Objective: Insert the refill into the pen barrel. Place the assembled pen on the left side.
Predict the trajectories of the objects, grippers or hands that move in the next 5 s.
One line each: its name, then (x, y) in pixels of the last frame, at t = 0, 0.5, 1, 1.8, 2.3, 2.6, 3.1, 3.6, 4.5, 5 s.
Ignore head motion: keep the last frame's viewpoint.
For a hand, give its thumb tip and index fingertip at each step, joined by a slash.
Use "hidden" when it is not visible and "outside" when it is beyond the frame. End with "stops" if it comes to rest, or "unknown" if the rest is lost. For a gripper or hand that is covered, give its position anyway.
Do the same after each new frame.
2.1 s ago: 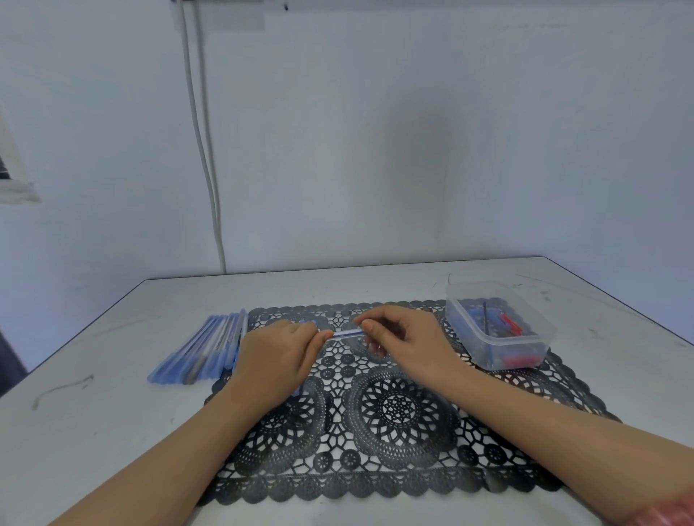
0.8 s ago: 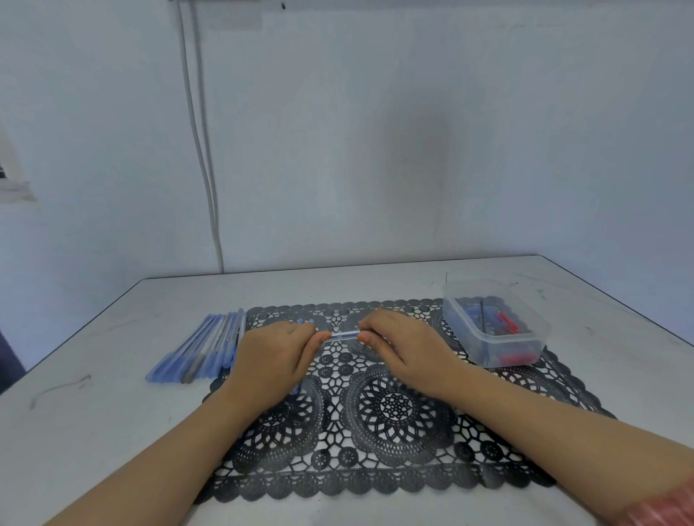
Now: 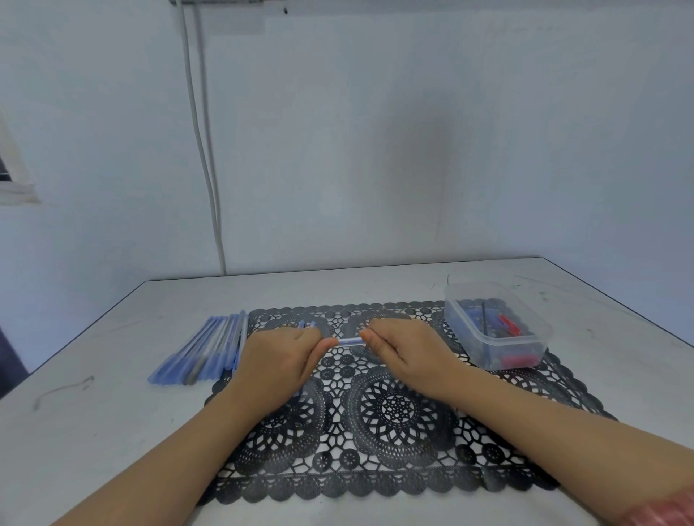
clear pen with grey cap: (332, 343) (332, 340) (332, 337) (228, 303) hidden hidden hidden (163, 351) stops
clear pen barrel with blue cap: hidden hidden hidden (283, 357) (283, 357) (283, 357) (283, 357) (283, 357) (283, 357) (276, 338)
clear pen with blue cap: (242, 338) (242, 338) (242, 338) (242, 338) (242, 338) (242, 338) (242, 338) (254, 347) hidden hidden
small light blue pen tip: hidden hidden hidden (295, 323) (295, 323) (295, 323) (295, 323) (295, 323) (295, 323) (297, 310)
left hand: (331, 330)/(312, 347) (332, 330)/(309, 345) (332, 330)/(310, 338) (231, 297)/(233, 301) (172, 341)/(168, 348) (160, 344)/(165, 349) (169, 337)/(178, 338) (278, 328)/(277, 328) (301, 342)/(267, 356) (282, 333)/(270, 341)
right hand: (363, 327)/(372, 349) (357, 334)/(367, 356) (359, 330)/(364, 351) (320, 409)/(319, 349) (318, 412)/(317, 351) (319, 412)/(316, 351) (317, 411)/(315, 351) (318, 413)/(316, 352) (318, 412)/(317, 352) (317, 396)/(316, 355)

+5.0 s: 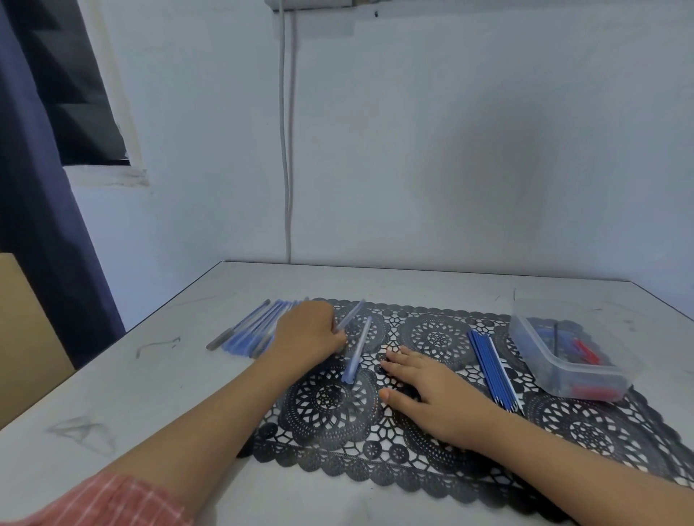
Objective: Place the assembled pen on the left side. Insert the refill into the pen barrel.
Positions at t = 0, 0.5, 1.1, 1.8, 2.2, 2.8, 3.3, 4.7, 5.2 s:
clear pen barrel with blue cap: (338, 328) (378, 330) (394, 340) (395, 342) (394, 343) (387, 336) (390, 342) (384, 343) (381, 344)
small light blue pen tip: (361, 304) (420, 330) hidden hidden hidden hidden hidden hidden hidden
left hand: (342, 324)/(330, 330) (385, 323)/(361, 338) (393, 331)/(356, 353) (394, 332)/(357, 353) (397, 333)/(363, 352) (388, 329)/(356, 347) (395, 333)/(359, 352) (386, 337)/(353, 354) (383, 338)/(350, 356)
right hand: (375, 389)/(373, 350) (422, 333)/(423, 307) (420, 341)/(419, 338) (418, 344)/(415, 335) (426, 342)/(413, 317) (423, 341)/(408, 327) (430, 344)/(410, 318) (424, 350)/(412, 345) (426, 352)/(407, 348)

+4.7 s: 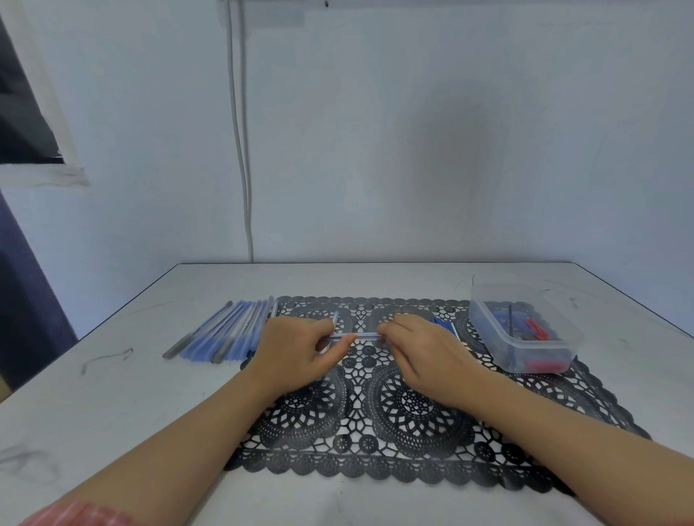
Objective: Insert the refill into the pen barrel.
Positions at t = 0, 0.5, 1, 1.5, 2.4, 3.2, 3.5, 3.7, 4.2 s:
clear pen barrel with blue cap: (348, 336) (344, 337) (328, 325) (321, 318) (328, 321) (331, 321) stops
blue ink refill: hidden hidden (350, 322) (345, 312) (352, 310) (372, 309) (416, 296) (435, 325) (440, 345)
left hand: (351, 330)/(319, 350) (348, 331)/(316, 352) (343, 317)/(311, 341) (336, 310)/(304, 339) (344, 318)/(314, 339) (349, 314)/(317, 337) stops
right hand: (389, 340)/(377, 336) (391, 341)/(372, 339) (404, 316)/(389, 277) (378, 345)/(375, 345) (387, 331)/(370, 299) (425, 321)/(403, 306) (449, 311)/(431, 304) (441, 300)/(425, 306) (442, 328)/(425, 337)

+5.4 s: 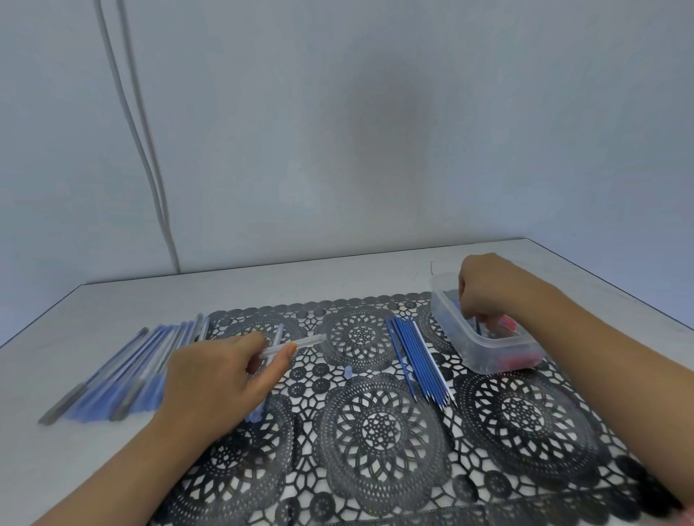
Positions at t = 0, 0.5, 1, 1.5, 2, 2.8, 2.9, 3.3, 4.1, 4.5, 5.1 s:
black ink refill: (477, 322) (478, 322) (425, 253) (354, 306) (357, 315) (357, 315) (356, 315) (356, 318) (347, 316) (341, 323) (302, 349)
right hand: (472, 311)/(468, 309) (486, 313)/(479, 310) (436, 245)/(406, 240) (383, 312)/(345, 294) (391, 340)/(321, 306) (389, 338)/(321, 309) (389, 336)/(321, 311) (387, 332)/(327, 315) (363, 310)/(363, 308) (369, 331)/(360, 322) (353, 336)/(331, 333)

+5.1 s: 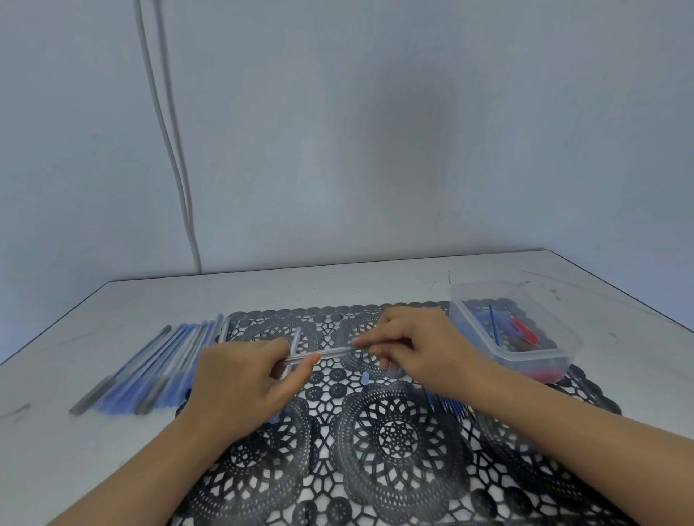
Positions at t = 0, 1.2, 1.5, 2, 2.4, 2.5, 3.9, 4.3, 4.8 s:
clear pen barrel with blue cap: (295, 359) (299, 360) (298, 359) (304, 363) (308, 363) stops
small light blue pen tip: (365, 377) (378, 368) (372, 353) (366, 357) (369, 356) (368, 356) hidden hidden (371, 351)
left hand: (314, 352)/(274, 380) (320, 357)/(281, 381) (319, 356)/(280, 380) (325, 359)/(286, 382) (327, 357)/(289, 381) stops
right hand: (372, 343)/(350, 339) (377, 372)/(366, 375) (366, 356)/(355, 342) (360, 363)/(347, 344) (361, 362)/(346, 347) (362, 361)/(347, 347) (359, 340)/(362, 356) (356, 339)/(370, 366) (354, 347)/(358, 359)

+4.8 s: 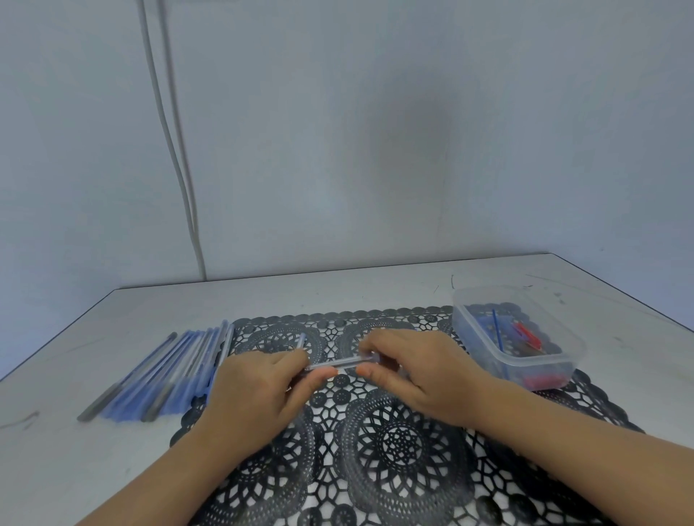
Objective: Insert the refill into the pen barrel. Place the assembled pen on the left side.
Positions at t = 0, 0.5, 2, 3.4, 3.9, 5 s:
clear pen barrel with blue cap: (313, 367) (310, 365) (229, 369) (230, 357) stops
clear pen barrel with blue cap: (291, 380) (291, 380) (291, 380) (328, 390) (334, 355) (332, 351)
left hand: (331, 360)/(294, 384) (329, 360)/(292, 383) (246, 352)/(234, 337) (304, 329)/(330, 366) (308, 355)/(320, 360) (324, 347)/(295, 390)
right hand: (357, 354)/(362, 366) (358, 355)/(364, 367) (326, 440)/(264, 416) (354, 383)/(323, 376) (368, 349)/(360, 330) (392, 334)/(383, 324)

